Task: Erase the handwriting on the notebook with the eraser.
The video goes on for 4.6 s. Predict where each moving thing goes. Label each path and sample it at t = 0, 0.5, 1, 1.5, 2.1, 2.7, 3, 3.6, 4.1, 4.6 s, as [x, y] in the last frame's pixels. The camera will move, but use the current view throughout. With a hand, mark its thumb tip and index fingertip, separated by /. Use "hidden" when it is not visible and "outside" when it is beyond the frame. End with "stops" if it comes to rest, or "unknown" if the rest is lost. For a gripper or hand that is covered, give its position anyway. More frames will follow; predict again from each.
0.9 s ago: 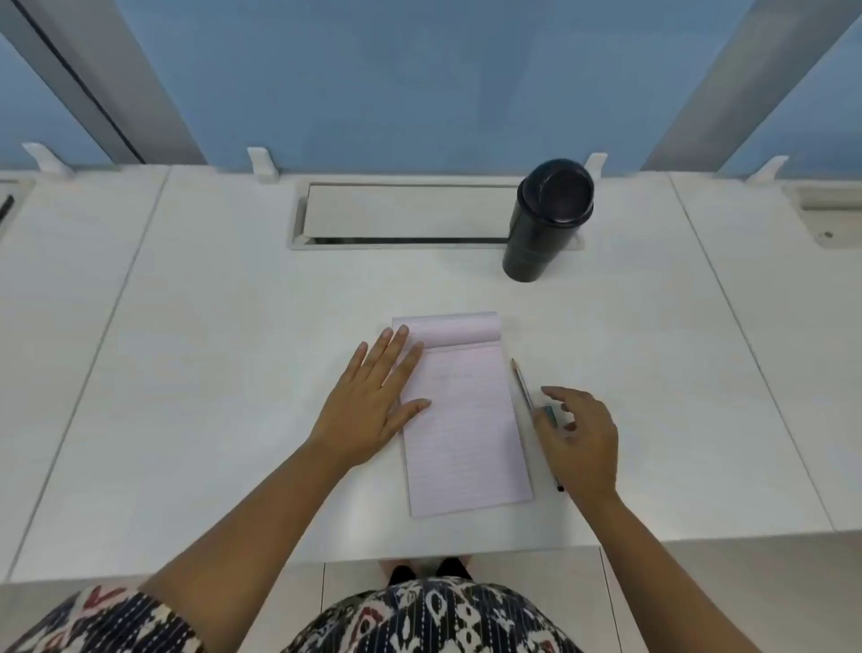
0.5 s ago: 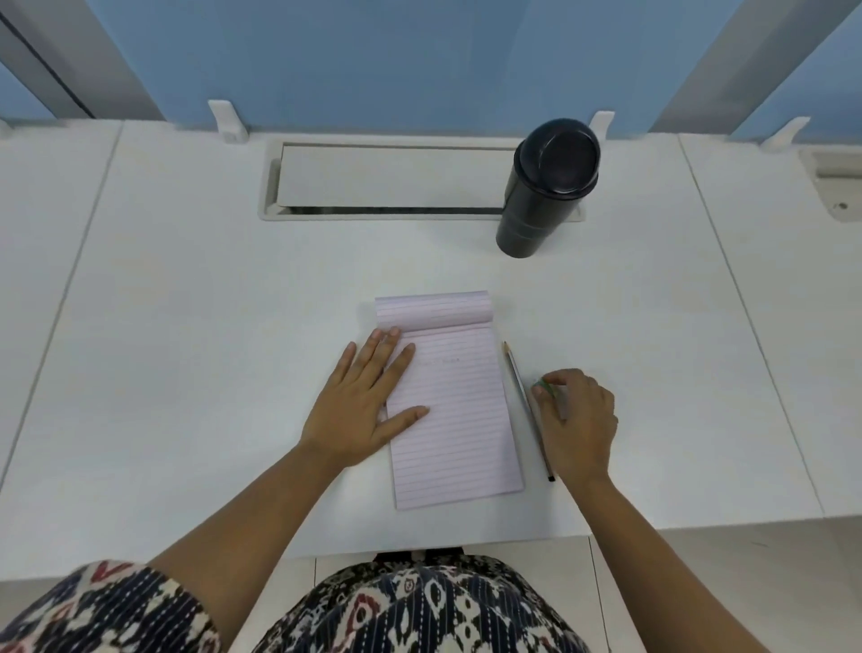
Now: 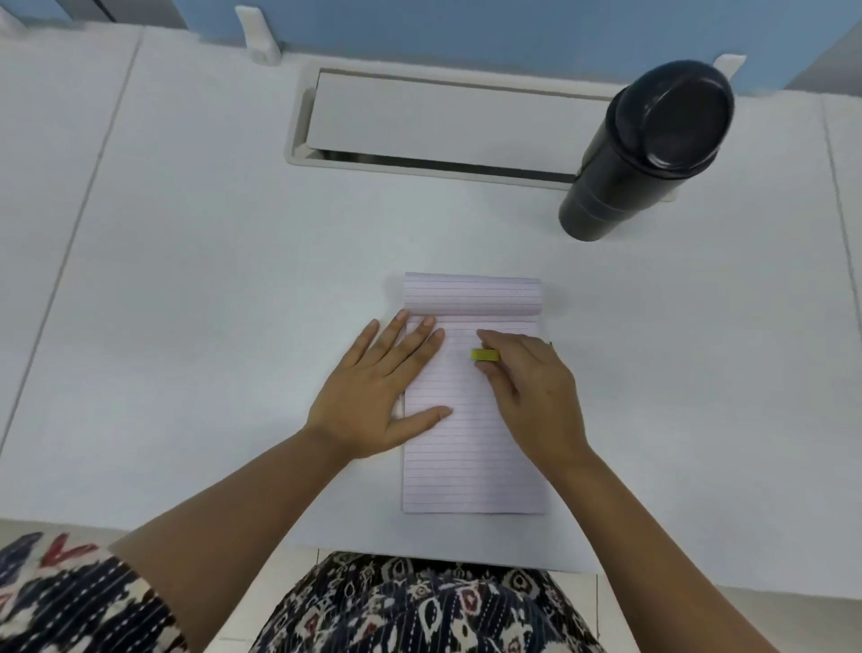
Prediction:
small yellow and blue eraser: [486, 355] [468, 354] [457, 350] [457, 350] [479, 353] [488, 353] [493, 353] [499, 356] [475, 353] [460, 355]
right hand: [486, 360]/[483, 336] [490, 362]/[474, 346] [479, 358]/[465, 345] [476, 355]/[463, 343] [496, 357]/[482, 344] [509, 359]/[493, 344] [513, 359]/[499, 346] [519, 366]/[503, 349] [499, 369]/[483, 347] [482, 370]/[467, 350]

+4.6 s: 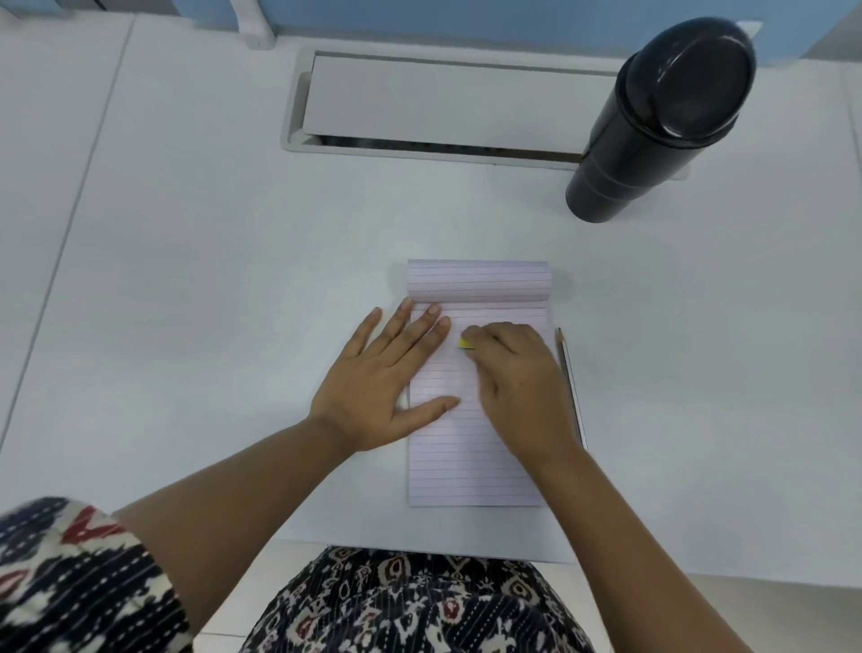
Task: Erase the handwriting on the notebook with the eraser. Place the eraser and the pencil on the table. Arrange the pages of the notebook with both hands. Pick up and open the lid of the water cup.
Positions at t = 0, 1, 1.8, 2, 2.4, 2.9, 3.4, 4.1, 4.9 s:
small yellow and blue eraser: [465, 343] [530, 373] [602, 430] [604, 430] [606, 428] [608, 424] [608, 424] [608, 424] hidden
left hand: [450, 392]/[439, 317] [450, 394]/[440, 316] [449, 395]/[442, 316] [448, 394]/[442, 316] [448, 394]/[442, 316] [447, 394]/[439, 314] [448, 392]/[440, 316] [480, 358]/[464, 273] [722, 147]/outside
right hand: [488, 358]/[473, 337] [563, 400]/[543, 389] [607, 422]/[611, 419] [610, 422]/[612, 432] [535, 406]/[545, 368] [488, 389]/[488, 344] [467, 379]/[462, 340] [598, 307]/[601, 313] [701, 87]/[715, 82]

